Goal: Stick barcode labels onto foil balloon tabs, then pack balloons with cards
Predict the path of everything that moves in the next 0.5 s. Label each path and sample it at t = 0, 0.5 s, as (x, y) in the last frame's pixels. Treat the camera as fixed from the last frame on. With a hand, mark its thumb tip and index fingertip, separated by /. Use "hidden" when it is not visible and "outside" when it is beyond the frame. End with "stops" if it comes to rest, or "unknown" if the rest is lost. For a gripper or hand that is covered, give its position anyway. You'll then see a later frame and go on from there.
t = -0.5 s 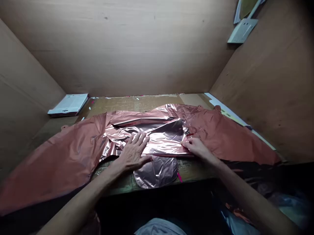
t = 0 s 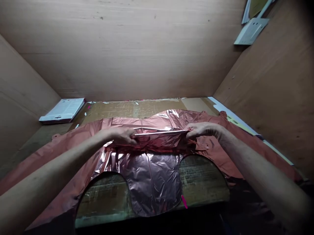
left hand: (137, 152)/(137, 148) (153, 123)/(143, 120)

